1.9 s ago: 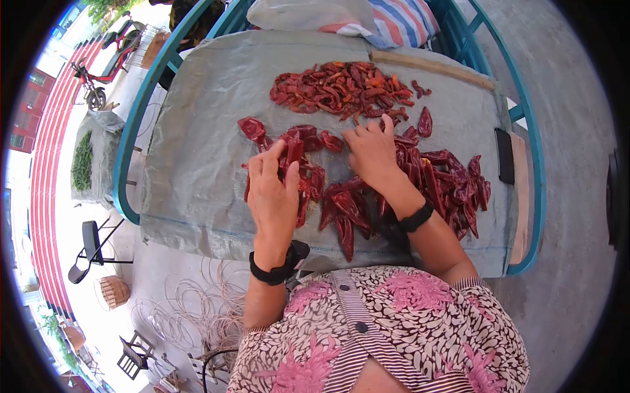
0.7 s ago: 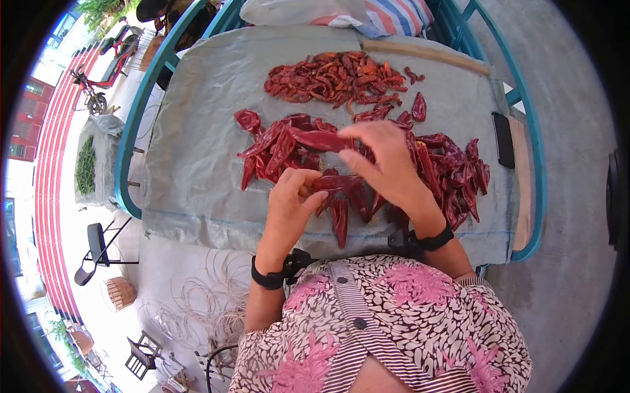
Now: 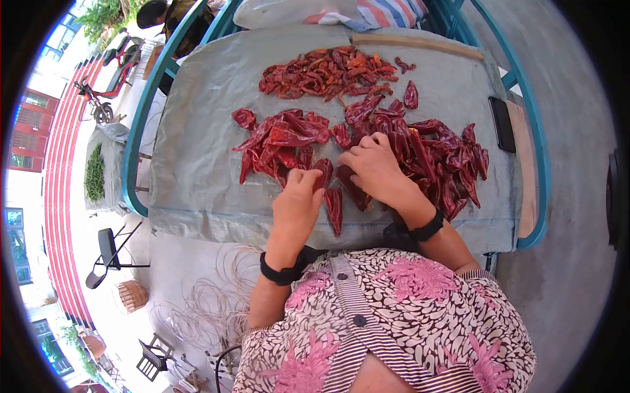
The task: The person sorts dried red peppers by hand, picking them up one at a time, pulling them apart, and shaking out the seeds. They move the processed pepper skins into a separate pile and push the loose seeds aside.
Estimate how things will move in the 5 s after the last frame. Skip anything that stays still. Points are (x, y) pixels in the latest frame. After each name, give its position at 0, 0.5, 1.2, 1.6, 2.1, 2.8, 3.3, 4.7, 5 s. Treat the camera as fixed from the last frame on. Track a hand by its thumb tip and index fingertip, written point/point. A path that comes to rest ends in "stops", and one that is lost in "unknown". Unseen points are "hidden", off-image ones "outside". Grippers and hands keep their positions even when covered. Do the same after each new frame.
pointed dried red pepper: (335, 210) (335, 210) (332, 206) (311, 169) hidden hidden hidden hidden hidden
wrinkled dried red pepper: hidden hidden hidden hidden (328, 147) (307, 142) (309, 142) hidden hidden
broad dried red pepper: hidden hidden hidden hidden hidden hidden hidden (325, 163) (315, 148)
left hand: (319, 190)/(316, 171) (316, 190)/(307, 168) (320, 187)/(313, 165) (323, 175)/(316, 146) (327, 165)/(319, 137) (313, 152)/(307, 123) (311, 150)/(302, 126) (313, 147)/(311, 141) (308, 147)/(306, 129)
right hand: (354, 177)/(344, 164) (344, 153)/(340, 134) (335, 191)/(334, 182) (363, 139)/(363, 123) (339, 148)/(336, 131) (346, 141)/(341, 129) (355, 141)/(347, 133) (342, 142)/(343, 129) (365, 123)/(356, 109)

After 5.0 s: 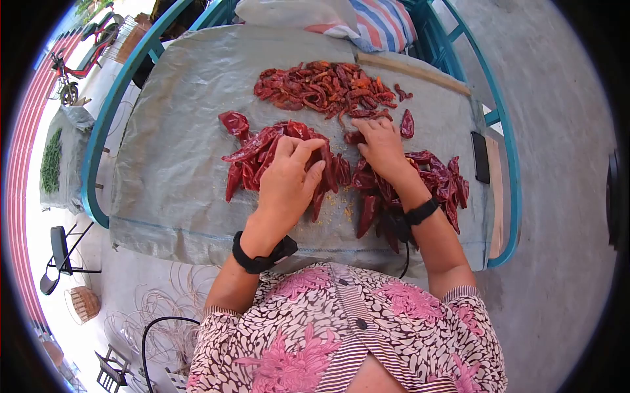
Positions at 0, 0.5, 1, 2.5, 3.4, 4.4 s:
small dried red pepper: (354, 138) (342, 161) (353, 159) stops
long dark dried pepper: hidden hidden (380, 163) (356, 187) (304, 163) (304, 163)
left hand: (319, 165)/(320, 146) (346, 178)/(339, 139) (346, 179)/(341, 143) (337, 177)/(331, 159) (362, 208)/(360, 174) (363, 189)/(363, 163)
right hand: (362, 144)/(355, 128) (359, 162)/(356, 142) (378, 171)/(384, 148) (382, 187)/(379, 173) (371, 188)/(372, 177) (373, 176)/(376, 158)

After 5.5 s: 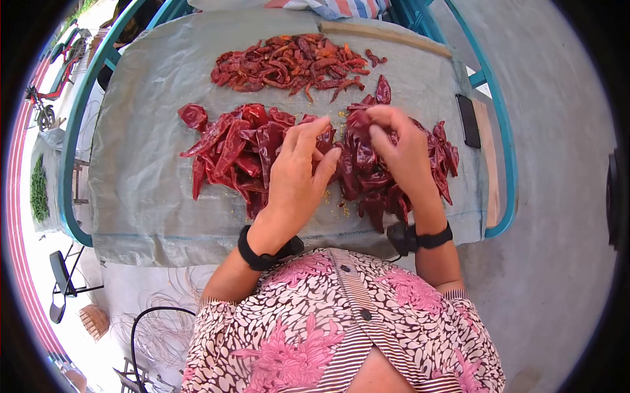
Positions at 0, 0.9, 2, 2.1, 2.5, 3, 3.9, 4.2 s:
glossy dark dried pepper: (359, 126) (347, 143) (321, 132) (321, 132) hidden hidden hidden hidden
wide dried red pepper: hidden hidden (354, 161) (343, 161) (328, 144) hidden hidden hidden
left hand: (334, 154)/(328, 127) (342, 164)/(344, 137) (346, 173)/(346, 139) (335, 170)/(331, 135) (312, 162)/(309, 132) (331, 154)/(332, 131) (333, 169)/(342, 124) (337, 175)/(344, 122)
right hand: (369, 129)/(371, 110) (359, 153)/(357, 127) (371, 152)/(366, 137) (368, 135)/(366, 117) (365, 131)/(365, 107) (337, 162)/(335, 131) (380, 114)/(376, 99) (375, 118)/(373, 95)

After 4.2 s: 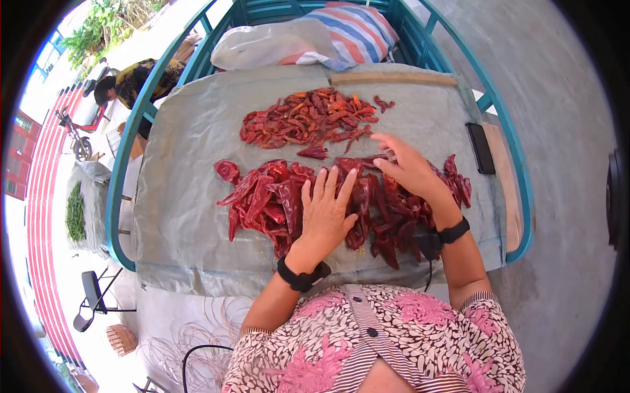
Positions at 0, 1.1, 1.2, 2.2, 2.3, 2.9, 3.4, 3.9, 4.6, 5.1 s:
broad crinkled dried red pepper: hidden hidden hidden hidden hidden (343, 173) (358, 178) (367, 174) stops
left hand: (354, 216)/(354, 172) (360, 215)/(352, 177) (360, 216)/(353, 178) (354, 203)/(346, 182) (351, 201)/(346, 181) (328, 197)/(324, 183) (349, 198)/(345, 185) (379, 218)/(378, 210) (368, 220)/(363, 202) (333, 191)/(329, 166)
right hand: (381, 164)/(378, 144) (395, 174)/(392, 157) (395, 174)/(394, 156) (371, 163)/(368, 138) (380, 186)/(377, 158) (400, 190)/(390, 181) (378, 183)/(370, 171) (398, 193)/(394, 181) (394, 224)/(392, 202) (403, 208)/(407, 187)

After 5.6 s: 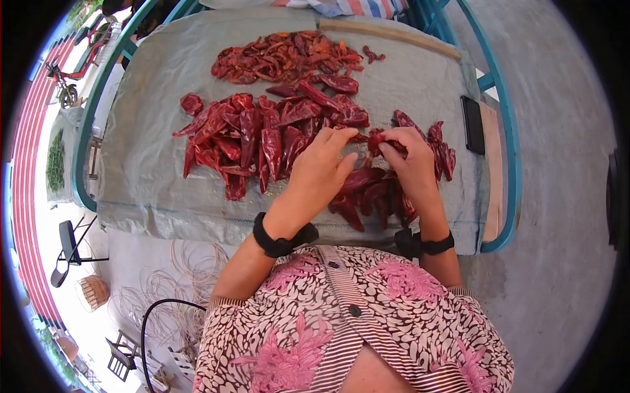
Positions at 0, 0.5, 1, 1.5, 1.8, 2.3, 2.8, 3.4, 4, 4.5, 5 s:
stubby dried red pepper: (380, 142) (352, 140) hidden hidden hidden hidden hidden hidden hidden hidden hidden
smooth dried red pepper: (362, 179) (362, 179) (356, 177) (343, 159) (329, 103) hidden hidden hidden hidden hidden hidden
slim dried red pepper: hidden hidden hidden hidden (355, 158) (365, 147) (346, 128) hidden hidden hidden hidden
wide maroon dried pepper: (407, 123) (407, 123) (407, 123) (407, 123) (407, 123) (407, 123) (410, 126) (381, 153) (340, 123) hidden hidden
curved dried red pepper: hidden hidden hidden hidden hidden hidden (384, 186) (384, 186) (380, 189) (350, 131) (351, 115)
bent dried red pepper: (346, 210) (346, 210) (346, 210) (346, 210) (346, 210) (346, 210) (346, 210) (346, 210) (346, 210) (346, 210) (348, 197)
left hand: (349, 158)/(353, 128) (342, 147)/(347, 128) (322, 123)/(321, 94) (319, 155)/(326, 142) (314, 138)/(328, 123) (348, 152)/(354, 138) (332, 130)/(341, 110) (360, 158)/(379, 126) (363, 167)/(369, 142) (339, 148)/(339, 119) (349, 156)/(354, 130)
right hand: (383, 147)/(384, 137) (379, 147)/(377, 136) (371, 179)/(368, 163) (367, 160)/(367, 141) (362, 164)/(356, 146) (369, 157)/(367, 146) (408, 139)/(414, 115) (382, 170)/(381, 130) (388, 194)/(378, 175) (387, 168)/(392, 142) (353, 210)/(349, 187)

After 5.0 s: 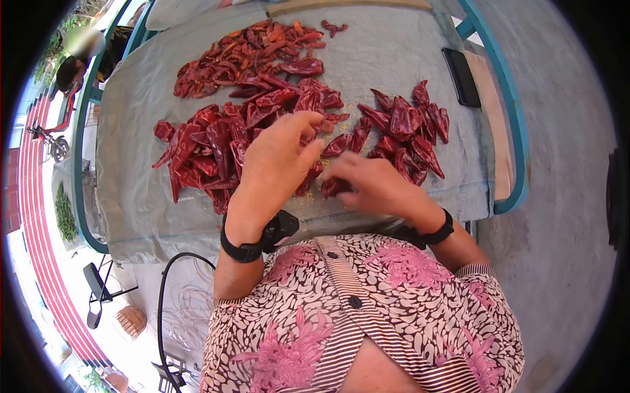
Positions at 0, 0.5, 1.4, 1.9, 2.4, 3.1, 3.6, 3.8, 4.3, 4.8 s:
bent dried red pepper: (334, 187) (344, 174) hidden hidden hidden hidden hidden hidden hidden hidden
dark red dried pepper: hidden hidden (368, 150) (305, 117) (299, 124) (299, 124) (299, 124) hidden hidden hidden
plump dried red pepper: (404, 118) (404, 118) (404, 118) (405, 110) (369, 130) hidden hidden hidden hidden hidden
narrow dried red pepper: hidden hidden hidden hidden hidden (382, 141) (365, 134) (345, 141) hidden hidden
long pointed dried red pepper: (374, 117) (374, 117) (374, 117) (374, 117) (374, 117) (374, 117) (379, 117) (381, 117) (382, 126) (319, 103)
left hand: (318, 148)/(317, 117) (336, 157)/(340, 144) (360, 168)/(366, 141) (304, 128)/(303, 100) (362, 146)/(364, 115) (378, 164)/(379, 127) (366, 158)/(364, 119) (343, 153)/(338, 124) (361, 149)/(365, 117) (313, 122)/(301, 93)
right hand: (341, 200)/(329, 177) (344, 171)/(343, 141) (375, 162)/(370, 142) (409, 132)/(397, 122) (393, 122)/(388, 105) (382, 156)/(379, 123) (377, 137)/(375, 112) (397, 125)/(395, 101) (394, 134)/(390, 111) (393, 119)/(387, 100)

